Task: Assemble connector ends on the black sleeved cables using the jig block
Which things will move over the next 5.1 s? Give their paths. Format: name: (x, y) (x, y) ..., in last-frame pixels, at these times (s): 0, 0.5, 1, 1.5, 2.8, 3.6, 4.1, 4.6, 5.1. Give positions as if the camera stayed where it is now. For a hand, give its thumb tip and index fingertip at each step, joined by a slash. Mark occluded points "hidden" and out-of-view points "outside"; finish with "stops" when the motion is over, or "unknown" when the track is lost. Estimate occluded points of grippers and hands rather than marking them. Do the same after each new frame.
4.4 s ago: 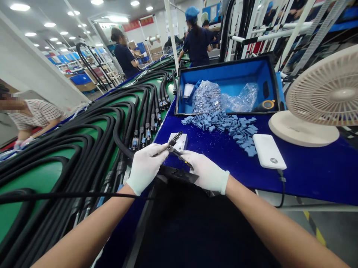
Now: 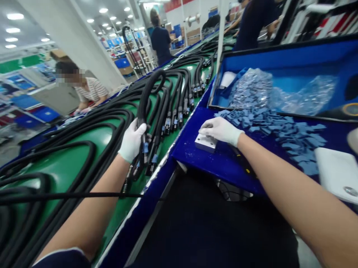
yellow-handled cutting pliers: (239, 157) (239, 157) (239, 157) (244, 152) (224, 153) (266, 155) stops
black sleeved cable with connector: (142, 112) (141, 144) (141, 144) hidden hidden hidden hidden hidden hidden
black sleeved cable with connector: hidden (121, 148) (99, 110) (166, 142) (174, 132) (176, 125) (178, 144) (188, 124) hidden
small blue plastic clip: (145, 147) (127, 184) (127, 184) hidden hidden hidden hidden hidden hidden
left hand: (148, 126)/(147, 121) (142, 144)/(139, 142) (120, 119)/(121, 113) (195, 158)/(199, 153) (218, 135)/(218, 128) (216, 129)/(214, 120) (222, 162)/(233, 160) (215, 157)/(214, 152) unknown

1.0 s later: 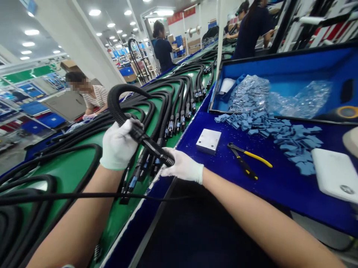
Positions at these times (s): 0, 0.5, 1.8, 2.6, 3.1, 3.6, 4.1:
yellow-handled cutting pliers: (246, 158) (245, 152) (226, 153) (263, 154) stops
black sleeved cable with connector: (117, 113) (172, 140) (179, 133) (181, 126) (182, 142) (191, 125) hidden
left hand: (130, 121)/(131, 117) (197, 157)/(202, 153) (219, 135)/(219, 130) (216, 130)/(214, 123) (222, 161)/(233, 159) (217, 156)/(216, 152) unknown

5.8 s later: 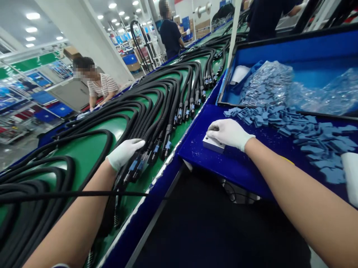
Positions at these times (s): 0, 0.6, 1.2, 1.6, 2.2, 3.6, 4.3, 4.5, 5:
yellow-handled cutting pliers: (286, 160) (286, 160) (286, 160) (260, 150) (241, 152) (280, 157) stops
black sleeved cable with connector: hidden hidden (166, 137) (168, 136) (171, 130) (175, 130) (175, 138) (183, 132) (181, 82)
small blue plastic clip: (133, 165) (134, 179) hidden hidden hidden hidden hidden hidden hidden
right hand: (210, 133)/(210, 134) (207, 133)/(202, 124) (231, 196)/(221, 184) (261, 160)/(263, 160) (238, 168)/(227, 160) (245, 158)/(241, 151) (246, 174)/(244, 137) (249, 161)/(251, 138) (257, 118)/(263, 115)

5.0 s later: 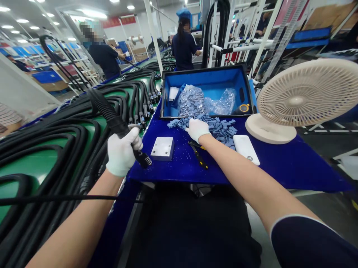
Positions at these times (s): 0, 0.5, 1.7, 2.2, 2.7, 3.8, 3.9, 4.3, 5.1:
yellow-handled cutting pliers: (197, 152) (197, 152) (197, 152) (197, 152) (197, 152) (193, 148) (193, 149) (193, 152) (171, 165)
black sleeved cable with connector: (106, 113) (129, 104) (71, 140) (81, 196) (84, 191) hidden hidden hidden hidden
black sleeved cable with connector: hidden hidden hidden hidden (10, 227) (93, 176) (93, 172) (96, 168) (107, 161)
small blue plastic clip: hidden (186, 122) (70, 212) (56, 262) (67, 257) hidden hidden hidden hidden
left hand: (139, 129)/(138, 128) (151, 124)/(151, 123) (90, 158)/(85, 155) (73, 215)/(74, 220) (31, 235)/(27, 233) (147, 167)/(149, 161) (148, 163)/(150, 157) (149, 157)/(150, 151) (157, 157)/(158, 149)
right hand: (187, 128)/(191, 125) (189, 125)/(185, 121) (156, 147)/(155, 145) (157, 150)/(155, 147) (154, 152)/(152, 148) (196, 159)/(198, 155) (197, 159)/(198, 155) (197, 159)/(198, 160) (173, 174)/(168, 171)

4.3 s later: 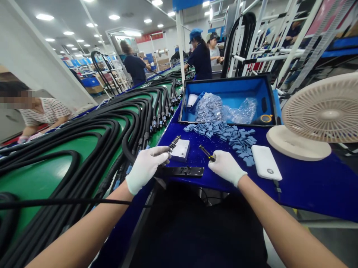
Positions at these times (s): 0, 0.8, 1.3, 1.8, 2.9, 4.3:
yellow-handled cutting pliers: (209, 155) (190, 163) (190, 162) (201, 155) (219, 158) (219, 158)
black sleeved cable with connector: (129, 156) (138, 151) (138, 150) (141, 146) (144, 156) (160, 99)
left hand: (171, 153)/(170, 149) (177, 154)/(177, 147) (185, 145)/(188, 142) (186, 140)/(187, 135) (192, 173)/(198, 143) (176, 126)/(175, 125)
right hand: (212, 163)/(213, 164) (190, 172)/(185, 169) (190, 170)/(190, 166) (204, 166)/(200, 157) (198, 175)/(192, 153) (183, 142)/(179, 141)

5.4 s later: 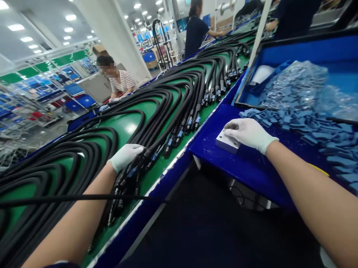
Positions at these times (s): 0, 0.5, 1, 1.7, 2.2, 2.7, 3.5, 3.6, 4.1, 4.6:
yellow-handled cutting pliers: (316, 168) (316, 168) (316, 168) (287, 154) (280, 154) (275, 157) (317, 163) outside stops
black sleeved cable with connector: hidden (107, 121) (154, 106) (188, 128) (197, 120) (200, 115) (194, 114) (201, 114) (201, 127) (205, 128)
small blue plastic clip: (132, 172) (123, 168) hidden hidden hidden hidden hidden hidden hidden hidden
left hand: (145, 151)/(144, 149) (115, 121)/(113, 121) (157, 115)/(158, 118) (234, 142)/(231, 138) (245, 140)/(241, 135) (262, 129)/(260, 131) unknown
right hand: (228, 132)/(226, 131) (227, 131)/(225, 128) (185, 167)/(184, 159) (283, 164)/(281, 165) (259, 170)/(248, 164) (254, 164)/(253, 154) (269, 174)/(275, 151) (262, 178)/(265, 153) (260, 178)/(262, 140) (267, 173)/(269, 140)

